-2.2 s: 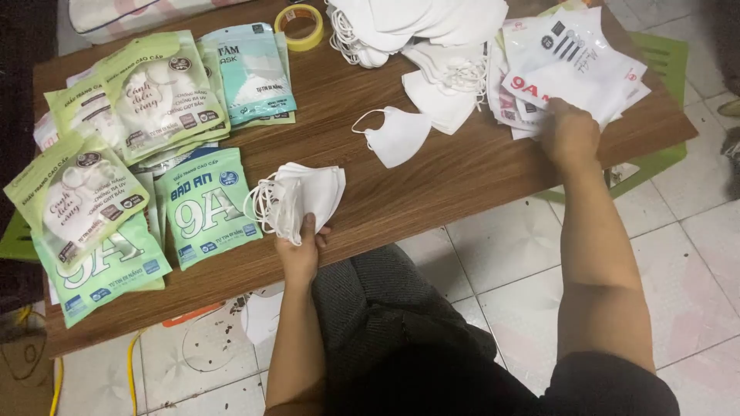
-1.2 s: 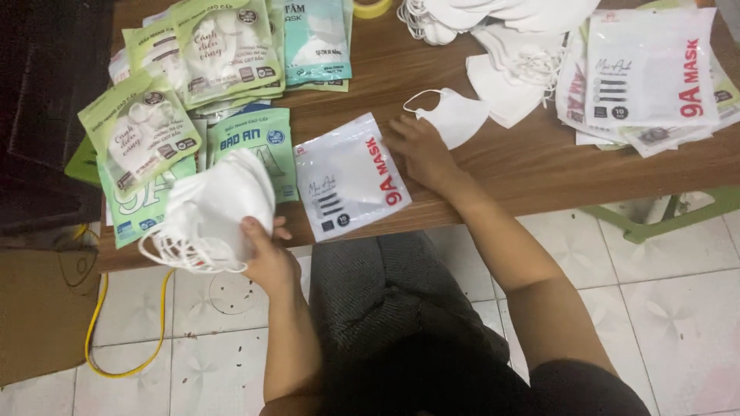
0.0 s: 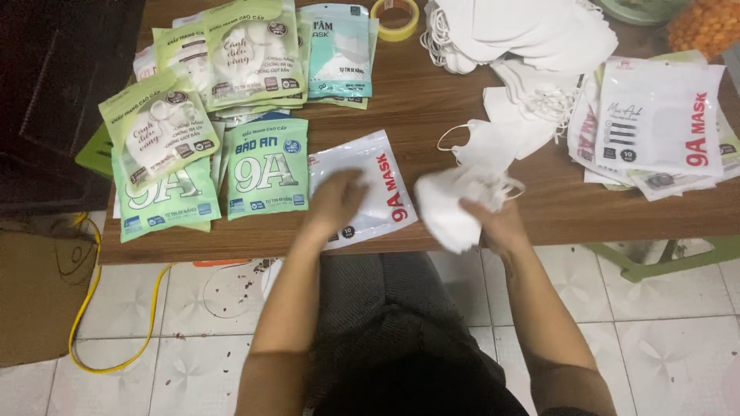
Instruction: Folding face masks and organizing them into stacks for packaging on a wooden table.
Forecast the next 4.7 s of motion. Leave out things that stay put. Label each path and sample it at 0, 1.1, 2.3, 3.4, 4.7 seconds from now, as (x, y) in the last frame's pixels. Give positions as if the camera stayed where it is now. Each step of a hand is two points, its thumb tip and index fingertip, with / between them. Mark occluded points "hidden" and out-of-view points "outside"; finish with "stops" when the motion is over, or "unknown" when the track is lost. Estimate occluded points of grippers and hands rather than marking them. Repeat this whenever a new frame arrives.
bundle of folded white masks: (460, 206) (484, 187) (486, 188) (418, 206) (386, 212)
white 9A MASK plastic pouch: (364, 188) (376, 222) (366, 190) (357, 210) (361, 212)
left hand: (366, 189)/(363, 175) (350, 177)/(342, 176) (396, 215)/(400, 205) (382, 200)/(390, 199) (439, 237)/(440, 233)
right hand: (461, 205)/(467, 194) (488, 185)/(501, 164) (489, 184)/(503, 164) (421, 205)/(423, 194) (408, 228)/(404, 222)

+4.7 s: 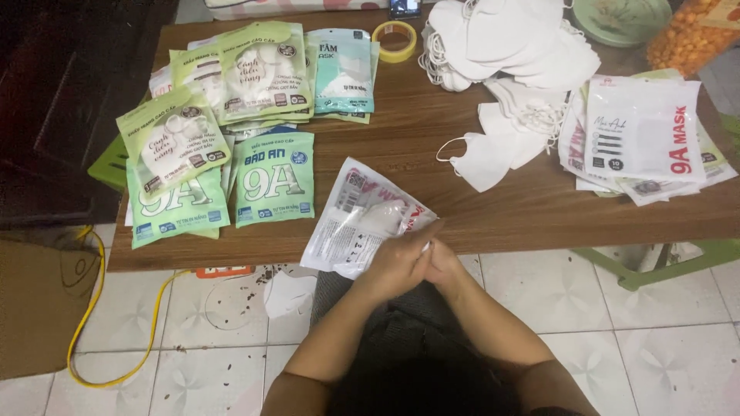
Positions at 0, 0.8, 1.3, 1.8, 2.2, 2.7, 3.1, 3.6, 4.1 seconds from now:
white 9A MASK plastic pouch: (364, 220) (356, 247) (390, 253) (356, 250) (332, 230) (266, 168) stops
white face mask: (482, 161) (482, 161) (482, 161) (482, 161) (482, 161) (482, 161) (482, 161) (424, 182) (417, 203)
left hand: (440, 240)/(441, 237) (426, 263)/(437, 241) (364, 256)/(339, 221) (340, 255)/(333, 245) (318, 256)/(312, 252) (278, 219)/(258, 179) (400, 240)/(389, 214) (385, 207)/(386, 199) (386, 206)/(380, 197)
right hand: (409, 236)/(405, 231) (431, 257)/(427, 252) (396, 235)/(394, 230) (421, 212)/(413, 198) (408, 223)/(406, 216) (411, 224)/(407, 215) (443, 189)/(444, 181) (425, 202)/(429, 187) (425, 210)/(430, 177)

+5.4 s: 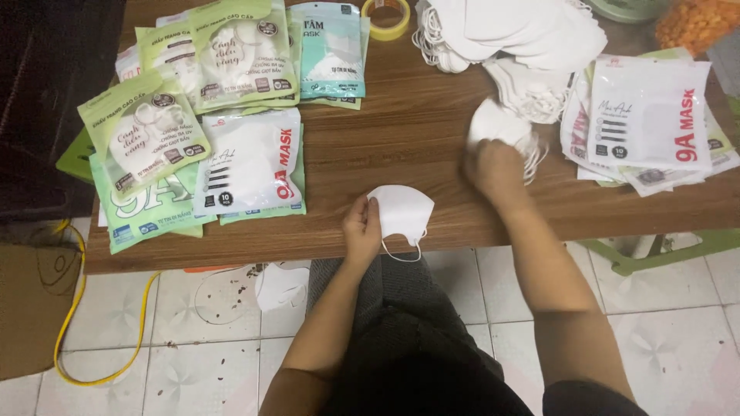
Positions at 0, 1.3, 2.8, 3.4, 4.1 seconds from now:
small stack of white masks: (501, 133) (466, 170) stops
white face mask: hidden hidden (474, 159) (469, 162) (409, 225)
right hand: (472, 158)/(482, 158) (402, 202)/(407, 182) (466, 167)/(490, 139) (474, 158)/(481, 143) (396, 211)/(403, 199)

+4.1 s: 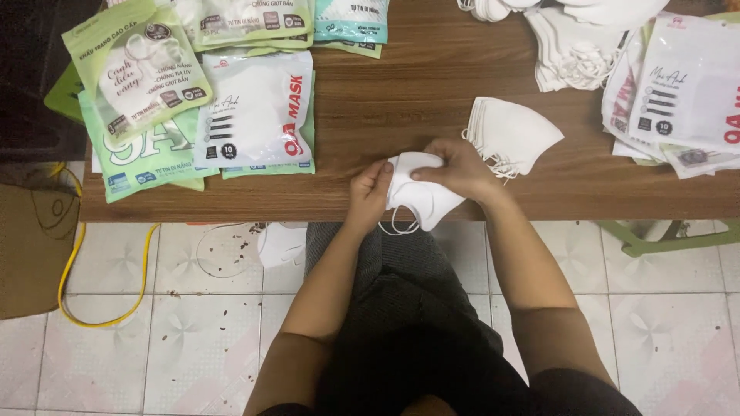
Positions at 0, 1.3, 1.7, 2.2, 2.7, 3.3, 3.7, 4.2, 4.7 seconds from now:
right hand: (413, 177)/(421, 164) (507, 133)/(532, 110) (510, 133)/(532, 108) (511, 133)/(529, 106) (507, 134)/(529, 103) (509, 134)/(528, 109) (509, 137)/(532, 98) (510, 135)/(529, 105) (524, 128)/(529, 117)

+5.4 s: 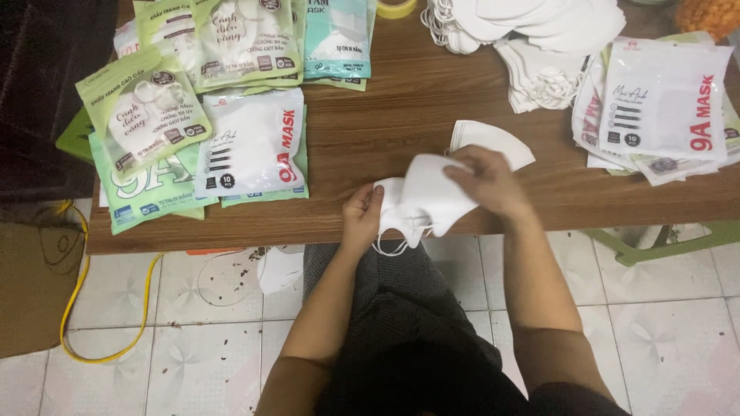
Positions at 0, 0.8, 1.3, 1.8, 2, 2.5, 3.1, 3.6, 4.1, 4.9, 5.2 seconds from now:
white face mask: (437, 192) (412, 205) (414, 207) (411, 203) (410, 203) hidden hidden hidden hidden hidden hidden
white face mask: (495, 141) (495, 141) (495, 141) (466, 147) (464, 147) (407, 206) (410, 201) (404, 196) hidden hidden hidden
white face mask: hidden hidden hidden hidden hidden (476, 147) (476, 147) (471, 148) (418, 202) (413, 206) (426, 200)
left hand: (378, 187)/(386, 185) (377, 188)/(376, 170) (392, 198)/(390, 181) (388, 195)/(390, 187) (387, 195)/(390, 187) (380, 188)/(389, 189) (381, 188)/(384, 198) (382, 185)/(386, 196) (382, 188)/(385, 197) (359, 182)/(378, 203) (358, 174)/(381, 190)
right hand: (446, 175)/(447, 161) (446, 154)/(451, 140) (475, 153)/(503, 122) (471, 152)/(498, 132) (483, 146)/(495, 138) (418, 189)/(424, 174) (471, 152)/(495, 124) (491, 145)/(496, 137) (430, 177)/(432, 167) (425, 191)/(426, 176) (438, 185)/(434, 179)

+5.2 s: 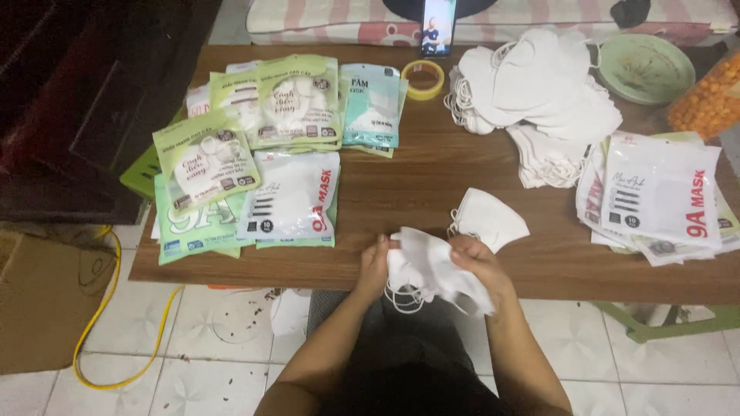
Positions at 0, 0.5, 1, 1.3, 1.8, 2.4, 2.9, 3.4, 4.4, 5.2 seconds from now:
white face mask: (442, 266) (462, 284) (417, 272) (415, 262) (434, 268) (425, 262) (425, 258) (424, 257) hidden hidden
white face mask: (491, 218) (491, 218) (491, 218) (491, 218) (491, 218) (491, 218) (485, 219) (489, 215) (424, 260) (424, 258)
left hand: (381, 235)/(400, 251) (380, 231)/(399, 249) (379, 228)/(405, 243) (392, 231)/(406, 244) (398, 232)/(408, 248) (404, 240)/(407, 249) (405, 250)/(394, 222) (406, 253)/(419, 251) (408, 245)/(412, 243) (403, 244)/(407, 241)
right hand: (452, 252)/(449, 246) (459, 273)/(451, 267) (429, 255)/(430, 246) (424, 245)/(429, 236) (443, 252)/(449, 243) (441, 231)/(448, 222) (485, 227)/(509, 203) (515, 207)/(521, 204) (488, 223)/(510, 196) (515, 206)/(520, 202)

